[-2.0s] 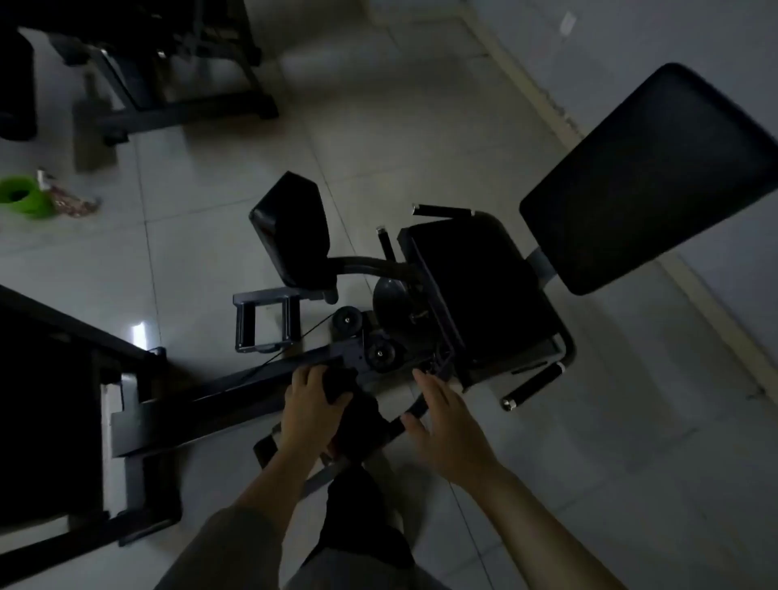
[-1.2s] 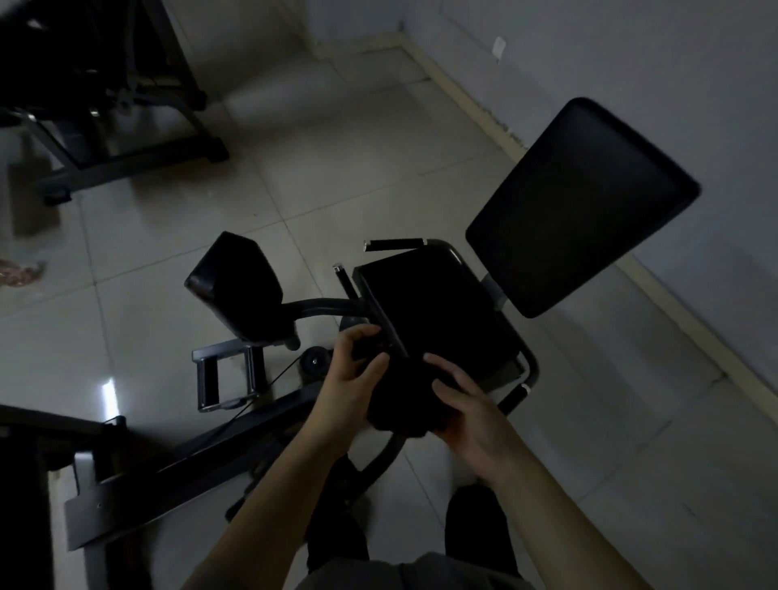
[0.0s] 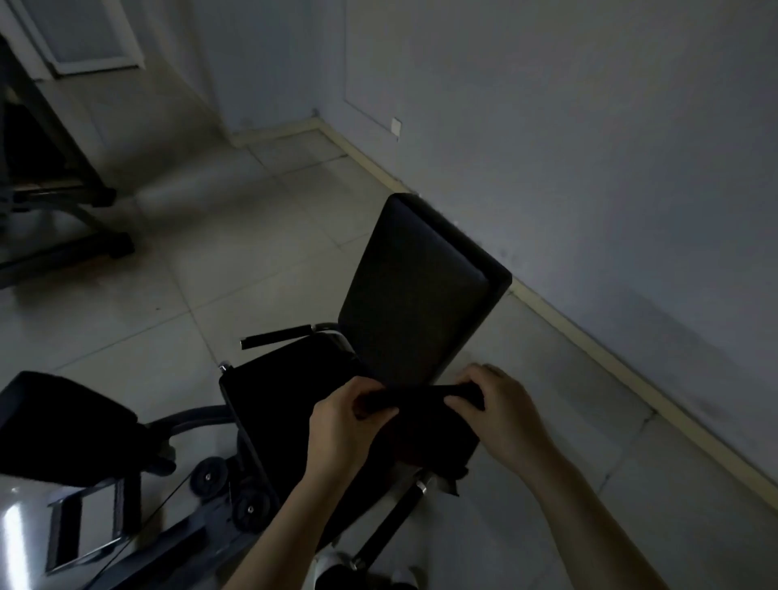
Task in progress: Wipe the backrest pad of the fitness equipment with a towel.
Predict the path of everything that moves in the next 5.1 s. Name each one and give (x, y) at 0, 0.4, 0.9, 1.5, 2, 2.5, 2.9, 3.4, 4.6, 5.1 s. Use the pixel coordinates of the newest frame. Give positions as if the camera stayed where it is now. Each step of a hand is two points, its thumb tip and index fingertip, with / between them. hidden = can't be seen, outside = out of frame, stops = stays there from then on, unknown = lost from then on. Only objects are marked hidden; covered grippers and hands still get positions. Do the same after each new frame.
dark towel: (428, 426) (489, 348) (458, 253) (390, 199) (456, 232) (400, 194) (371, 250) (349, 311) hidden (345, 340)
left hand: (396, 409)/(388, 390) (461, 338)/(451, 329) (425, 273)/(407, 261) (425, 269)/(393, 247) (425, 268)/(394, 248) (354, 296)/(355, 288) (293, 352)/(287, 350) (285, 388)/(269, 377) stops
right hand: (446, 390)/(452, 388) (541, 313)/(534, 304) (452, 267)/(476, 240) (383, 196)/(399, 196) (446, 259)/(462, 234) (379, 202)/(388, 207) (353, 265)/(364, 272) (337, 340)/(343, 338) unknown

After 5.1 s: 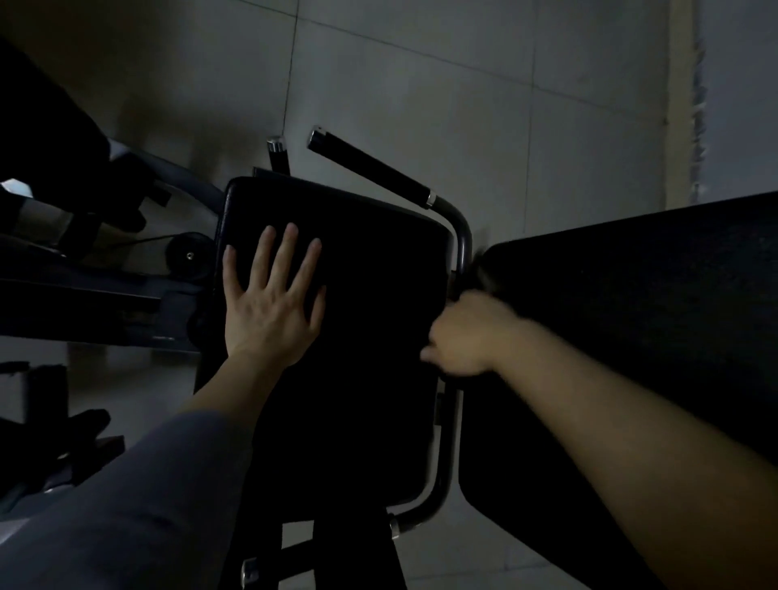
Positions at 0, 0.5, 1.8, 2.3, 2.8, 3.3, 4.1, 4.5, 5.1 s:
dark towel: (472, 292) (457, 316) (469, 487) (570, 557) outside hidden outside outside outside
left hand: (322, 289)/(312, 238) (303, 415)/(290, 361) (322, 492)/(295, 373) (318, 493)/(298, 375) (397, 494)/(394, 422) outside outside outside (548, 479)/(534, 404)
right hand: (419, 347)/(441, 338) (425, 358)/(444, 340) (494, 500)/(487, 468) unknown

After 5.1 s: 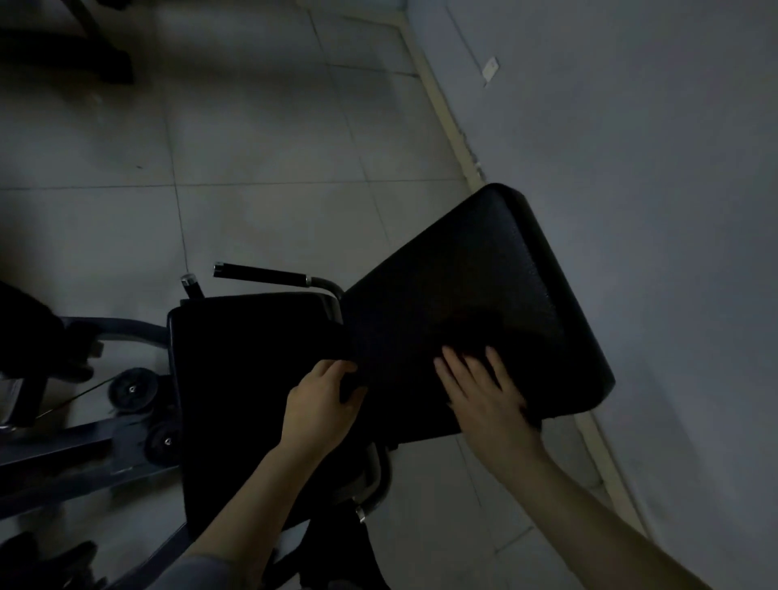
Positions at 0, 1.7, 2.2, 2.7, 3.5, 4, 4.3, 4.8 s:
dark towel: (486, 350) hidden (517, 250) (418, 346) (358, 309) (476, 202) (392, 400) (558, 357)
left hand: (363, 379)/(354, 354) (263, 400)/(255, 366) (272, 468)/(266, 386) (257, 471)/(271, 391) (253, 447)/(267, 384) (271, 457)/(277, 388) (270, 458)/(278, 390) (268, 464)/(278, 390)

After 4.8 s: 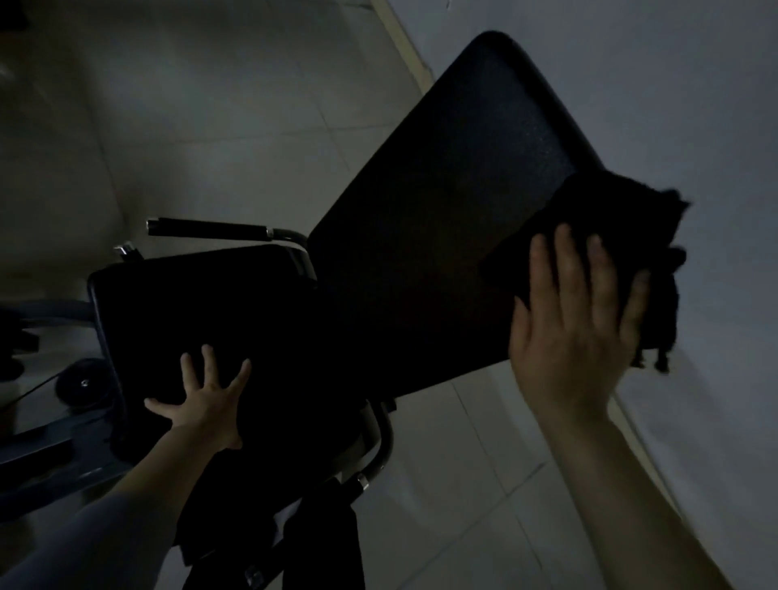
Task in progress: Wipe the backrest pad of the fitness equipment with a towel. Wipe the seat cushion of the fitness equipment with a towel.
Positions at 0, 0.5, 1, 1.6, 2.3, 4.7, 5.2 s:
dark towel: (596, 249) (380, 362) (278, 330) (102, 271) (131, 258) (334, 358) (344, 361)
left hand: (244, 441)/(245, 356) (236, 428)/(215, 390) (86, 335)/(102, 346) (92, 328)/(96, 345) (93, 329)/(99, 349) (95, 323)/(96, 329) (105, 325)/(98, 338)
right hand: (531, 285)/(548, 234) (343, 375)/(346, 359) (238, 350)/(258, 321) (68, 285)/(77, 272) (95, 255)/(121, 268) (318, 352)/(339, 348) (336, 362)/(347, 346)

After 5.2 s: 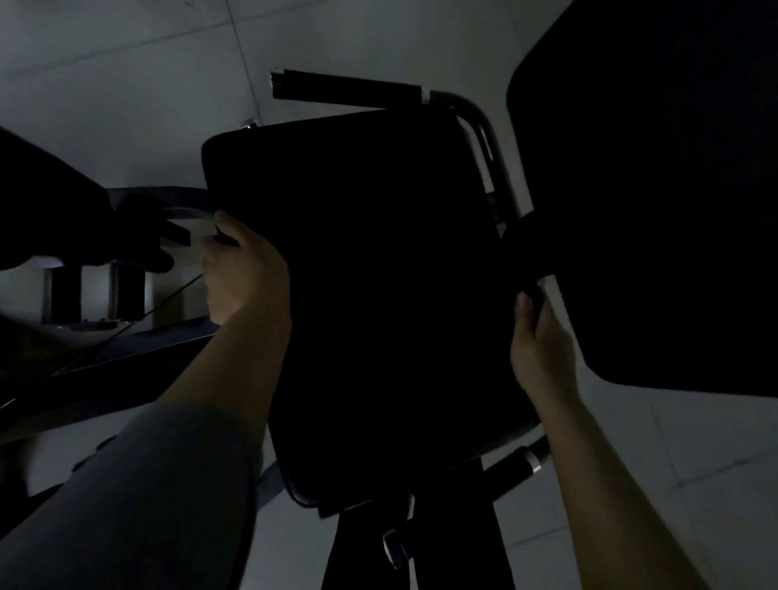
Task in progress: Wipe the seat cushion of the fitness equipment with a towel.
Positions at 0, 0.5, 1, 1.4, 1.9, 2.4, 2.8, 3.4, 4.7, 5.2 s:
dark towel: (530, 298) (541, 344) (464, 460) (437, 471) (385, 554) (328, 422) (301, 423) (255, 364) (353, 142) (363, 149)
left hand: (222, 213)/(220, 232) (259, 346)/(272, 355) (260, 351)/(275, 347) (247, 467)/(291, 449) (229, 513)/(285, 480) (214, 507)/(262, 477) (238, 486)/(284, 455) (220, 479)/(266, 447) (218, 343)/(260, 348) (226, 299)/(277, 334)
right hand: (522, 299)/(533, 275) (556, 339)/(553, 327) (489, 435)/(482, 430) (444, 446)/(444, 431) (350, 520)/(358, 486) (361, 480)/(348, 469) (304, 510)/(313, 496) (259, 455)/(275, 435) (328, 174)/(345, 147) (343, 178)/(344, 144)

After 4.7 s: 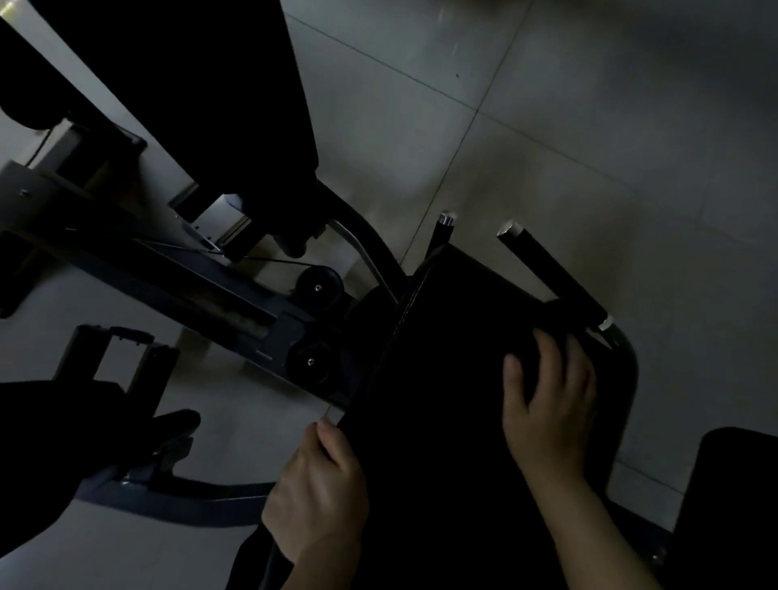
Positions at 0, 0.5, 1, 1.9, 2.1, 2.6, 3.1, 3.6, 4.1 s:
dark towel: (547, 347) (550, 357) (614, 405) (547, 402) (440, 373) (536, 405) (531, 486) (367, 569) outside
left hand: (317, 415)/(338, 440) (369, 412)/(358, 433) (365, 398)/(364, 454) (344, 403)/(353, 443) (328, 407)/(328, 429) (332, 408)/(354, 435) (310, 469)/(356, 460) (267, 520)/(326, 524) (295, 542)/(346, 575)
right hand: (510, 356)/(531, 334) (517, 367)/(533, 333) (584, 404)/(625, 386) (518, 401)/(536, 373) (413, 380)/(423, 336) (518, 388)/(533, 369) (491, 473)/(520, 428) outside/(337, 541) outside

